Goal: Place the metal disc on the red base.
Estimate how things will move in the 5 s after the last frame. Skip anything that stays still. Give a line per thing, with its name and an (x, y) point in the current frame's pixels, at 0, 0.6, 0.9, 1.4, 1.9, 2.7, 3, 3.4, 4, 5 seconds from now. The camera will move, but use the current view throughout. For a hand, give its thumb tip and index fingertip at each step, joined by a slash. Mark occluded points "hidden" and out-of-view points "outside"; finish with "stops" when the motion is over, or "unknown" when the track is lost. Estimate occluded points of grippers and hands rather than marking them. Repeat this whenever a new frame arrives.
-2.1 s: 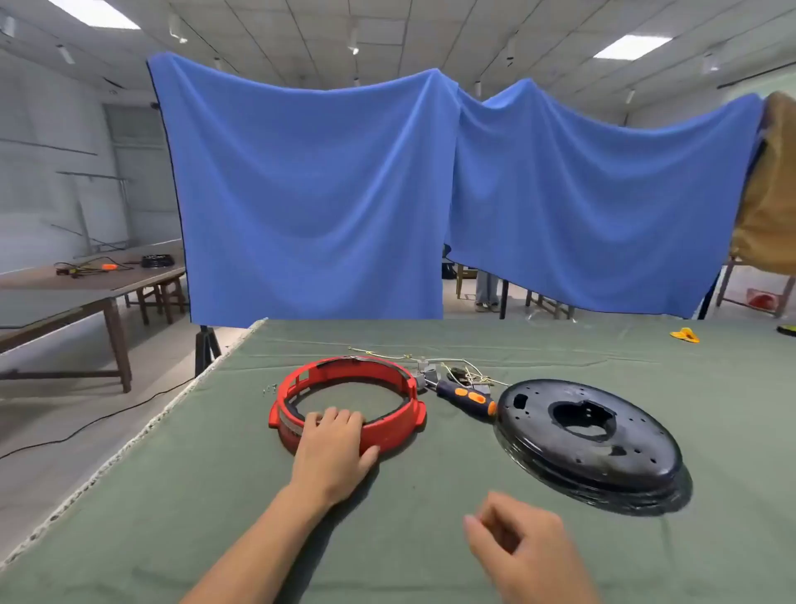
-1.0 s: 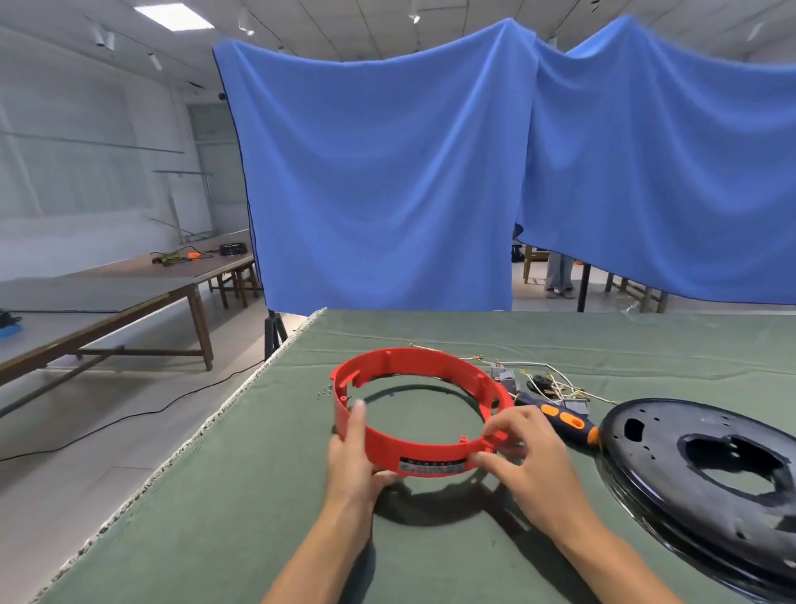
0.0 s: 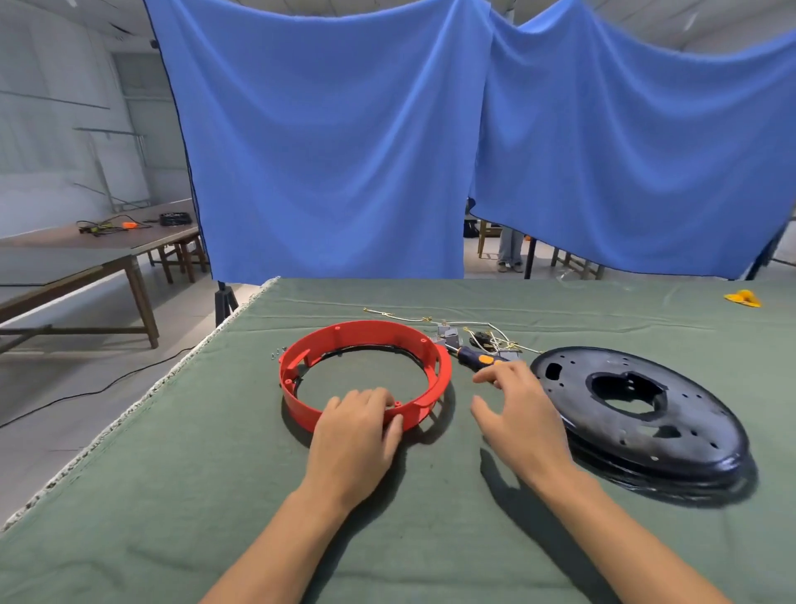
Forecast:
black and silver metal disc: (637, 408) (634, 364) (498, 323) (410, 343) (412, 283) (397, 322) (369, 330) (383, 323) (408, 296) (387, 351)
left hand: (401, 414)/(392, 406) (423, 443)/(426, 423) (407, 367)/(403, 357) (373, 351)/(378, 352) (350, 274)/(384, 281) (301, 324)/(312, 351) (284, 316)/(293, 350) (303, 306)/(313, 322) (280, 359)/(280, 365) (283, 362)/(301, 369)
right hand: (474, 395)/(471, 376) (528, 395)/(574, 340) (438, 411)/(456, 337) (404, 423)/(386, 347) (449, 306)/(446, 260) (476, 297)/(487, 303) (418, 325)/(416, 318) (343, 334)/(379, 342) (381, 283)/(400, 312) (343, 366)/(384, 364)

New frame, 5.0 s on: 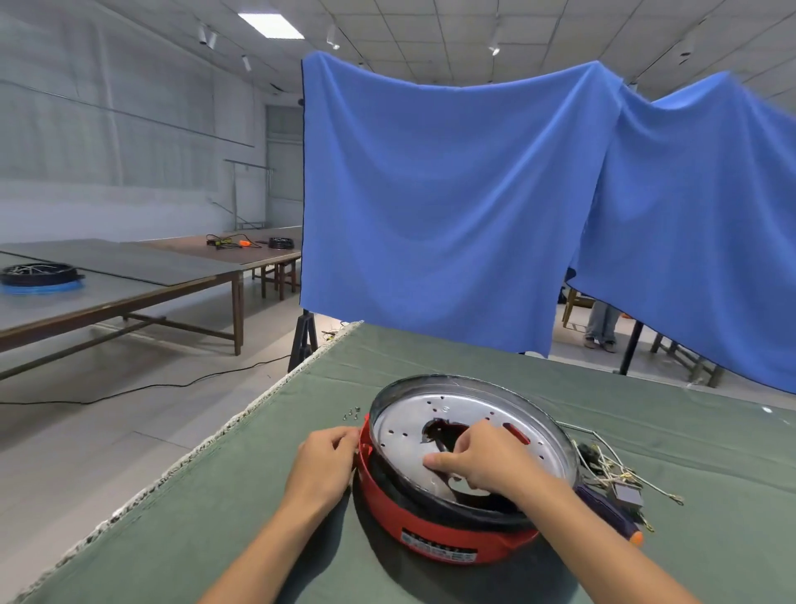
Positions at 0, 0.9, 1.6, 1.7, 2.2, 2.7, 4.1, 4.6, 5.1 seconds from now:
red ring-shaped base: (450, 504) (450, 504) (450, 504) (450, 504) (450, 504) (450, 481) (461, 511) (452, 511) (443, 519)
black and silver metal disc: (470, 445) (462, 453) (457, 451) (453, 449) (454, 449) (487, 411) (468, 403) (471, 416) (469, 454)
left hand: (355, 430)/(373, 444) (365, 417)/(371, 436) (359, 420)/(363, 417) (354, 421)/(359, 418) (341, 444)/(356, 461) (365, 449)/(372, 461) (368, 418)/(384, 409) (363, 417)/(374, 406) (365, 430)/(377, 440)
right hand: (420, 454)/(469, 467) (407, 458)/(451, 480) (439, 448)/(462, 402) (429, 456)/(449, 415) (418, 470)/(447, 483) (472, 409)/(487, 449) (438, 445)/(473, 439) (432, 437)/(466, 451) (425, 470)/(468, 494)

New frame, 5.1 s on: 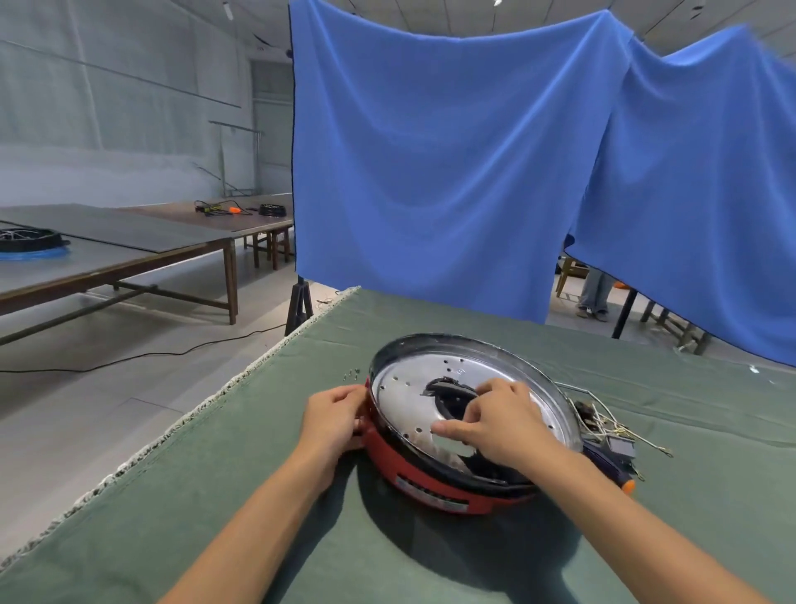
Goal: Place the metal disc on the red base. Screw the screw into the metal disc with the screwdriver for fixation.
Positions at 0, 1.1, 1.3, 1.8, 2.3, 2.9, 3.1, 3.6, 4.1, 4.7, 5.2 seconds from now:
black and orange screwdriver: (599, 467) (599, 467) (599, 467) (599, 467) (599, 467) (599, 467) (589, 457) (564, 432) (562, 412) (517, 386) (512, 391)
small dark screw: hidden hidden hidden hidden (526, 372) (532, 372) hidden hidden hidden hidden (379, 328)
left hand: (367, 387)/(379, 397) (344, 369)/(349, 372) (333, 377)/(343, 377) (418, 342)/(435, 343) (516, 363)/(526, 363) (533, 371)/(539, 384) (538, 383)/(542, 399) (531, 367)/(527, 380) (534, 360)/(535, 372) (414, 323)/(427, 327) (379, 326)/(394, 327)
right hand: (427, 424)/(468, 446) (425, 399)/(434, 375) (426, 400)/(435, 374) (464, 358)/(464, 355) (528, 377)/(527, 382) (530, 374)/(531, 377) (531, 390)/(535, 389) (570, 429)/(573, 415) (591, 427)/(587, 418) (551, 405)/(561, 386) (549, 397)/(550, 388)

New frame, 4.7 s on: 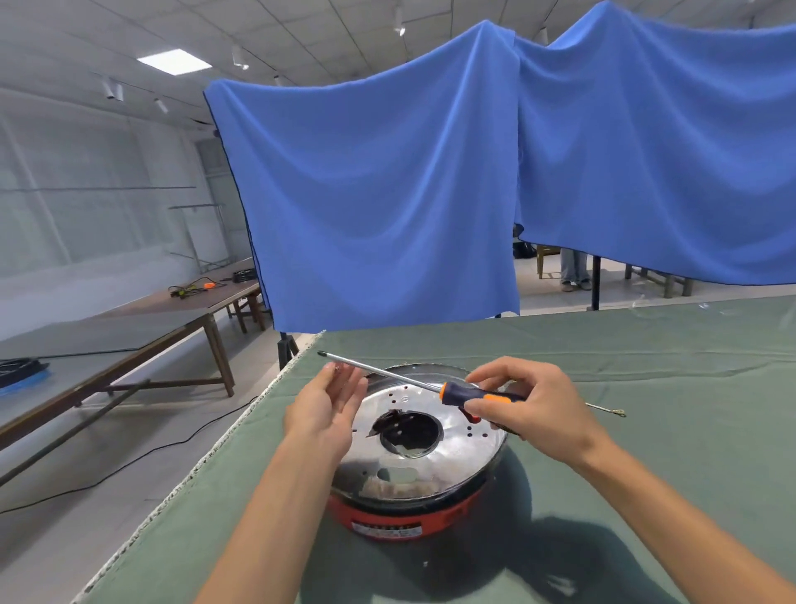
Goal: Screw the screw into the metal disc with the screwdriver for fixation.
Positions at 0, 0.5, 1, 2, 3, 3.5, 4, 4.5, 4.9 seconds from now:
red ring-shaped base: (400, 508) (400, 508) (400, 508) (400, 508) (400, 508) (400, 508) (400, 508) (407, 502) (382, 403)
black and silver metal disc: (412, 436) (412, 436) (412, 436) (412, 436) (412, 436) (412, 436) (412, 436) (400, 430) (377, 391)
black and orange screwdriver: (454, 394) (450, 400) (457, 403) (458, 399) (430, 313) (417, 305) (433, 310) (456, 334) (465, 299)
small dark screw: hidden (311, 376) (315, 383) (309, 374) (283, 363) (297, 368) (307, 371) (316, 372) (295, 351)
left hand: (340, 364)/(350, 364) (312, 374)/(324, 371) (314, 376)/(326, 375) (303, 369)/(316, 367) (288, 372)/(308, 382) (328, 423)/(312, 432) (326, 438)/(324, 444) (325, 437)/(323, 438) (303, 431)/(300, 387)
right hand: (467, 407)/(468, 387) (464, 401)/(458, 393) (469, 405)/(460, 395) (467, 393)/(460, 392) (410, 297)/(412, 300) (389, 284)/(386, 299) (409, 290)/(405, 305) (440, 315)/(441, 323) (448, 275)/(448, 291)

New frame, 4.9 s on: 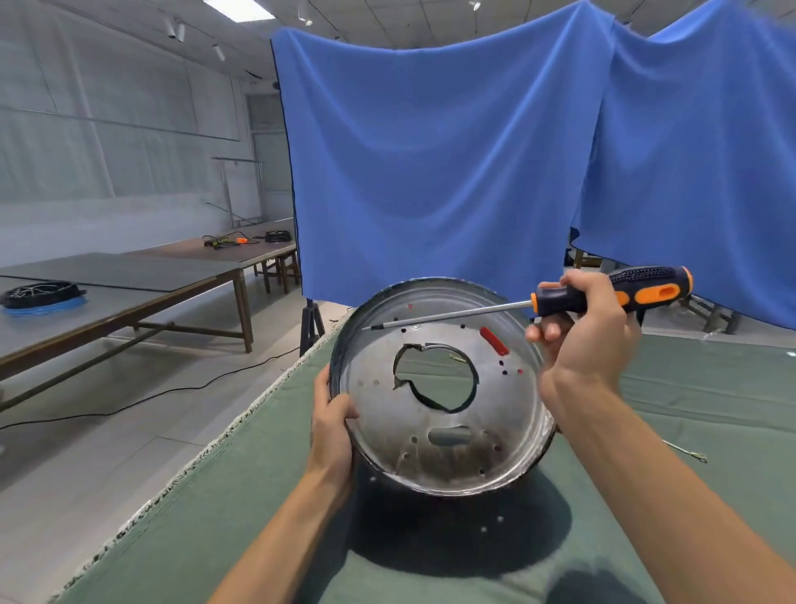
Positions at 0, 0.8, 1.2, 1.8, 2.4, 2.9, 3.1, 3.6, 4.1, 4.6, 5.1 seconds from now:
red ring-shaped base: (442, 399) (459, 534) (442, 546) stops
black and silver metal disc: (440, 385) (451, 449) (453, 456) (460, 465) (451, 457) (460, 451) (471, 449) (465, 451) (457, 463) (461, 464) (453, 460)
black and orange screwdriver: (550, 301) (528, 329) (490, 311) (474, 320) (479, 332) (483, 329) (496, 327) (517, 328) (496, 336) (478, 335) (473, 334)
small dark screw: (371, 328) (392, 405) (372, 399) (362, 409) (361, 408) (371, 402) (373, 400) (380, 402) (365, 422) (358, 442) (355, 447)
left hand: (356, 413)/(355, 365) (352, 427)/(345, 433) (352, 410)/(353, 432) (348, 420)/(355, 431) (345, 400)/(359, 417) (363, 393)/(374, 402) (369, 387)/(378, 387) (355, 402)/(363, 408) (348, 428)/(351, 437) (344, 433)/(350, 455) (343, 425)/(347, 452)
right hand: (563, 273)/(564, 291) (533, 296)/(532, 314) (492, 278)/(491, 296) (475, 292)/(478, 307) (481, 304)/(482, 322) (487, 301)/(487, 320) (500, 297)/(501, 313) (520, 302)/(525, 316) (502, 307)/(506, 320) (479, 303)/(483, 321) (473, 303)/(476, 323)

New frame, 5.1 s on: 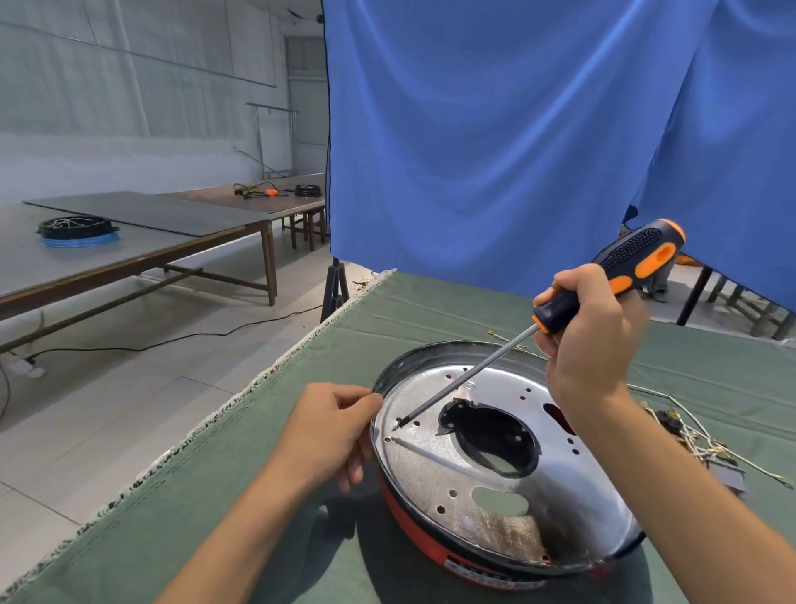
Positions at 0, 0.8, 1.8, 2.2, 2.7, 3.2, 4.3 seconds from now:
black and orange screwdriver: (553, 313) (536, 311) (427, 273) (412, 261) (415, 268) (422, 273) (419, 275)
small dark screw: (397, 427) (391, 437) (385, 450) (377, 449) (374, 454) (376, 455) hidden
left hand: (378, 397)/(380, 426) (377, 399)/(381, 422) (377, 399)/(385, 423) (376, 398)/(389, 404) (379, 398)/(386, 416) (379, 382)/(375, 383) (416, 389)/(418, 373)
right hand: (556, 274)/(562, 300) (531, 273)/(540, 296) (385, 232)/(423, 231) (382, 220)/(392, 231) (370, 243)/(385, 244) (366, 236)/(422, 240) (365, 199)/(412, 210)

